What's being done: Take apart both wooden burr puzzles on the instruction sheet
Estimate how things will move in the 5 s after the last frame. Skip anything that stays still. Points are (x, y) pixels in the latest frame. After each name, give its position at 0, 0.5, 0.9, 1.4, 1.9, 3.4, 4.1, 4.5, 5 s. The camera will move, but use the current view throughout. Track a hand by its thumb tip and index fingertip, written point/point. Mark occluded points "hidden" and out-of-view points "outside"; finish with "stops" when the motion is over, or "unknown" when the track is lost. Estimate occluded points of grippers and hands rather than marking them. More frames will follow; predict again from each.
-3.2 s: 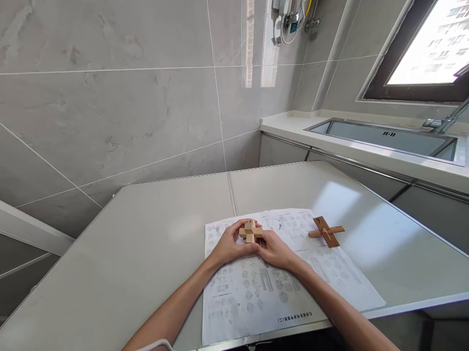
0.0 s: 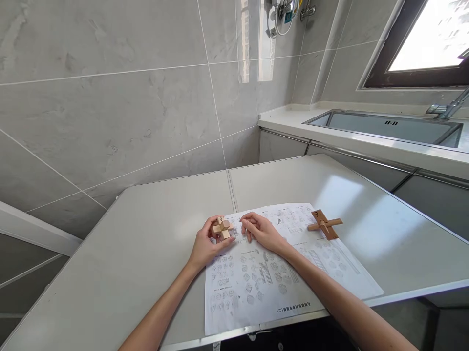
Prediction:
light notched wooden block: (221, 229) (232, 236) (235, 238) (235, 230) (235, 233) (233, 232) (214, 220) (215, 225) (216, 229)
light notched wooden block: (221, 229) (234, 236) (235, 239) (236, 231) (236, 233) (237, 231) (228, 230) (228, 227) (226, 233)
light notched wooden block: (221, 229) (234, 236) (236, 238) (237, 230) (236, 233) (237, 231) (236, 220) (243, 219) (233, 233)
left hand: (235, 239)/(225, 220) (245, 248)/(237, 226) (247, 255)/(240, 231) (242, 242)/(235, 214) (245, 246)/(236, 222) (239, 247)/(237, 216) (222, 226)/(211, 215) (217, 237)/(216, 215) (237, 247)/(236, 219)
right hand: (243, 221)/(241, 225) (240, 233)/(239, 236) (240, 245)/(244, 249) (239, 237)/(242, 235) (242, 228)/(242, 232) (241, 238)/(242, 248) (242, 224)/(242, 233) (247, 223)/(255, 233) (238, 241)/(236, 237)

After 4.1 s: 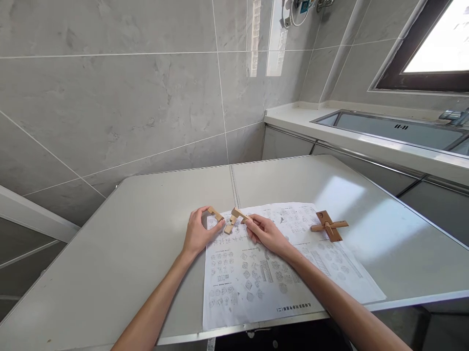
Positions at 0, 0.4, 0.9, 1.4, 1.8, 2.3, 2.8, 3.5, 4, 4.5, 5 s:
light notched wooden block: (215, 214) (216, 219) (217, 224) (219, 229) (221, 233) (213, 224) (204, 223) stops
light notched wooden block: (229, 225) (229, 222) (228, 228) (224, 231) (224, 230) (216, 222) (210, 221) stops
light notched wooden block: (240, 215) (246, 214) (235, 229) (237, 230) (226, 227) (219, 220) (216, 218) stops
brown slotted wooden slat: (329, 226) (329, 226) (329, 226) (329, 226) (329, 226) (329, 226) (329, 226) (331, 222) (318, 222) (299, 212) (257, 210)
brown notched wooden slat: (329, 226) (329, 226) (329, 226) (329, 226) (329, 226) (329, 226) (329, 226) (333, 222) (318, 222) (299, 212) (258, 211)
brown notched wooden slat: (329, 226) (329, 226) (329, 226) (329, 226) (329, 226) (329, 226) (329, 226) (332, 223) (318, 222) (299, 212) (257, 213)
left hand: (223, 220)/(213, 209) (218, 231)/(217, 209) (238, 243)/(239, 214) (239, 244)/(236, 217) (234, 235)/(231, 219) (227, 226)/(220, 209) (239, 241)/(243, 242) (239, 243)/(243, 245) (238, 243)/(241, 244) (239, 242)/(241, 241) (253, 223)/(247, 202)
right hand: (245, 219)/(244, 229) (249, 219)/(257, 230) (239, 237)/(238, 233) (238, 239)/(238, 236) (242, 232)/(236, 233) (246, 225)/(242, 229) (281, 228)/(277, 232) (332, 226)/(334, 226) (310, 221)/(310, 228) (289, 215)/(283, 225) (252, 218)/(253, 232)

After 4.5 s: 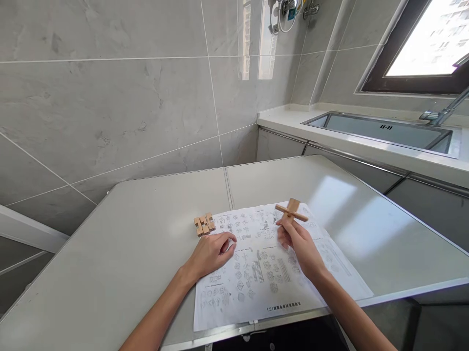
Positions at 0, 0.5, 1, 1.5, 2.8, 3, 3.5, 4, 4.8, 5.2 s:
brown slotted wooden slat: (291, 214) (250, 213) (244, 222) (243, 222) (248, 222) (247, 219) stops
brown notched wooden slat: (291, 214) (251, 214) (245, 225) (244, 226) (242, 223) (243, 220) stops
brown notched wooden slat: (291, 214) (251, 216) (245, 227) (243, 228) (248, 227) (247, 223) stops
left hand: (234, 245)/(236, 245) (246, 227)/(241, 205) (252, 240)/(250, 214) (249, 242)/(251, 217) (254, 242)/(245, 212) (249, 233)/(246, 218) (249, 232)/(246, 218) (248, 231)/(243, 219) (239, 222)/(242, 221) (238, 222)/(240, 231)
right hand: (282, 217)/(276, 227) (245, 222)/(247, 235) (242, 233)/(243, 240) (245, 235)/(248, 247) (255, 218)/(258, 232) (255, 219)/(260, 234) (255, 220)/(259, 233) (254, 220)/(258, 232) (250, 228)/(254, 238) (251, 226)/(256, 236)

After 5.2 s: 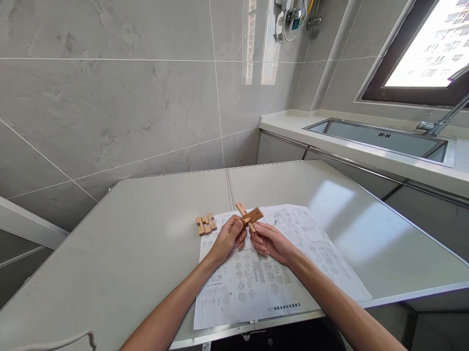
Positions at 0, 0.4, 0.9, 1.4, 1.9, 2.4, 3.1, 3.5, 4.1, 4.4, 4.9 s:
brown slotted wooden slat: (251, 217) (248, 218) (248, 221) (237, 215) (232, 221) (232, 218) (232, 214) (232, 214) (232, 214) hidden hidden
brown notched wooden slat: (246, 217) (246, 214) (249, 212) (262, 204) (250, 212) (248, 225) (249, 224) (250, 222) (242, 225) stops
brown notched wooden slat: (247, 219) (248, 219) (252, 212) (262, 205) (251, 213) (247, 225) (257, 224) (261, 222) (259, 224) (255, 229) (252, 231)
left hand: (241, 221)/(243, 230) (244, 221)/(240, 229) (247, 223)/(241, 231) (238, 217)/(233, 226) (233, 223)/(229, 229) (237, 225)/(245, 214) (242, 227)/(250, 216) (243, 226)/(249, 215) (242, 226)/(241, 231) (242, 226)/(239, 229) (241, 228)/(242, 219)
right hand: (254, 225)/(258, 235) (255, 221)/(256, 231) (258, 219)/(259, 229) (268, 209)/(270, 220) (259, 215)/(262, 229) (255, 219)/(260, 234) (260, 217)/(256, 223) (262, 216)/(259, 218) (257, 220)/(260, 210) (254, 226)/(254, 215) (253, 226)/(251, 225)

